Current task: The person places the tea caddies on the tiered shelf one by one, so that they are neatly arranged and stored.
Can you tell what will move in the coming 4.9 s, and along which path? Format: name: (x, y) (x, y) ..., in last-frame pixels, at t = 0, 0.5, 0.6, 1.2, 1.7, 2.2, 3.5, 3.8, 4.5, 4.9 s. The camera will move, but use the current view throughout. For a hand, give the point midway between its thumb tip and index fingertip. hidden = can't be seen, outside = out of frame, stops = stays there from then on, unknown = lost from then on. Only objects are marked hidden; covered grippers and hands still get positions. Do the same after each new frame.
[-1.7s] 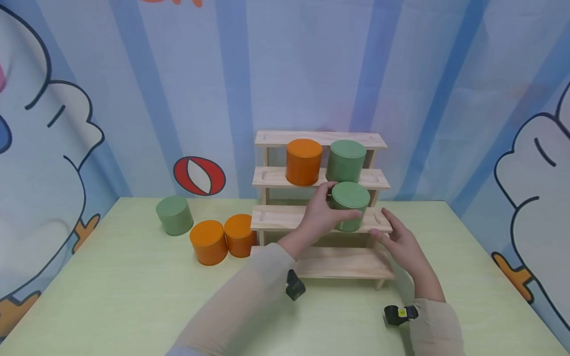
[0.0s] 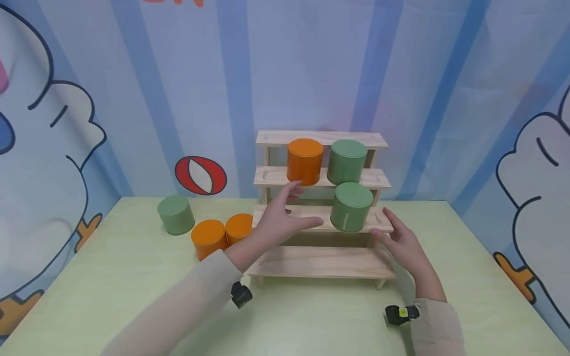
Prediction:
orange tea caddy: (210, 239) (210, 239) (210, 239) (210, 239) (210, 239) (210, 239) (210, 242) (210, 243) (205, 240) (201, 231)
left hand: (310, 197) (271, 198) (264, 199) (229, 206) (215, 215) (214, 219) (215, 228) (215, 229) (211, 224) (208, 217)

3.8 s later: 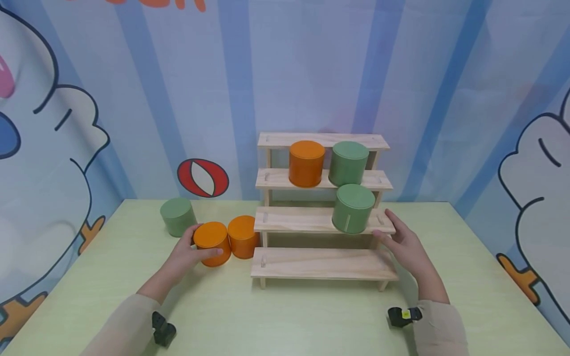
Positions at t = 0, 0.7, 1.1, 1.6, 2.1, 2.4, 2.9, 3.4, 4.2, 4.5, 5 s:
orange tea caddy: (213, 244) (208, 241) (204, 232) (205, 223) (222, 218) (233, 214) (259, 209) (278, 206) (301, 206) (307, 207) (309, 206)
left hand: (217, 231) (214, 226) (210, 219) (211, 211) (228, 207) (238, 203) (263, 198) (281, 195) (302, 194) (308, 195) (310, 195)

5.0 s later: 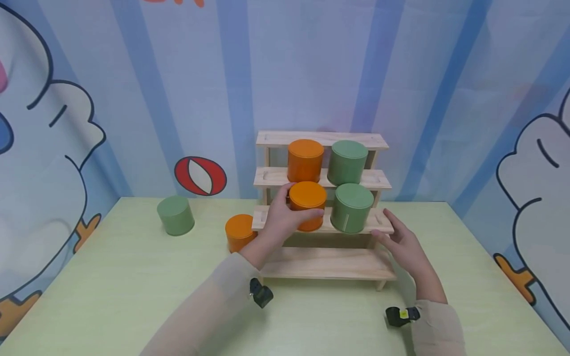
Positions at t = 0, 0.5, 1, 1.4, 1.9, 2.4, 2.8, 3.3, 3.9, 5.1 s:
left hand: (308, 194) (308, 195) (303, 195) (287, 197) (248, 192) (209, 187) (195, 185) (183, 185) (179, 194) (181, 204)

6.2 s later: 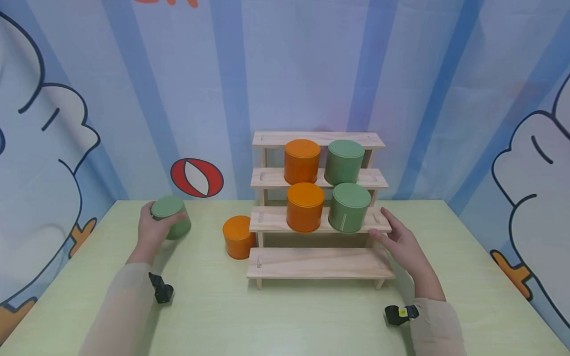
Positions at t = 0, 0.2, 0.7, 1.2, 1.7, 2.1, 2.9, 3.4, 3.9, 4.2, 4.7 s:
green tea caddy: (171, 217) (172, 216) (176, 216) (184, 224) (198, 236) (210, 244) (249, 254) (285, 261) (306, 261) (316, 260) (334, 261)

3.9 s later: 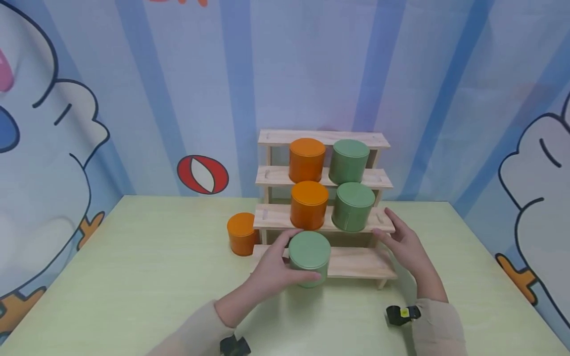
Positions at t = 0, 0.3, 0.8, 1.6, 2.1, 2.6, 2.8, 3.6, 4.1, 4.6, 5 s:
green tea caddy: (309, 258) (319, 258) (337, 260) (351, 257) (355, 256) stops
left hand: (311, 245) (320, 244) (337, 246) (349, 243) (351, 242) (351, 240) (351, 240) (349, 241) (332, 245) (304, 248) (284, 241)

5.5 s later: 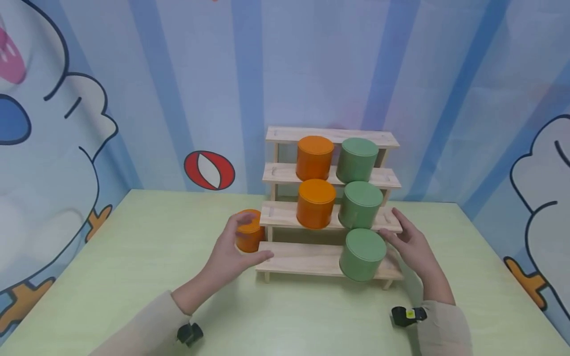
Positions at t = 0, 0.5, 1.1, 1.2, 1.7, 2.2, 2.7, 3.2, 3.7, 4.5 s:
left hand: (265, 227) (255, 217) (253, 212) (253, 211) (253, 212) (252, 214) (252, 217) (253, 219) unknown

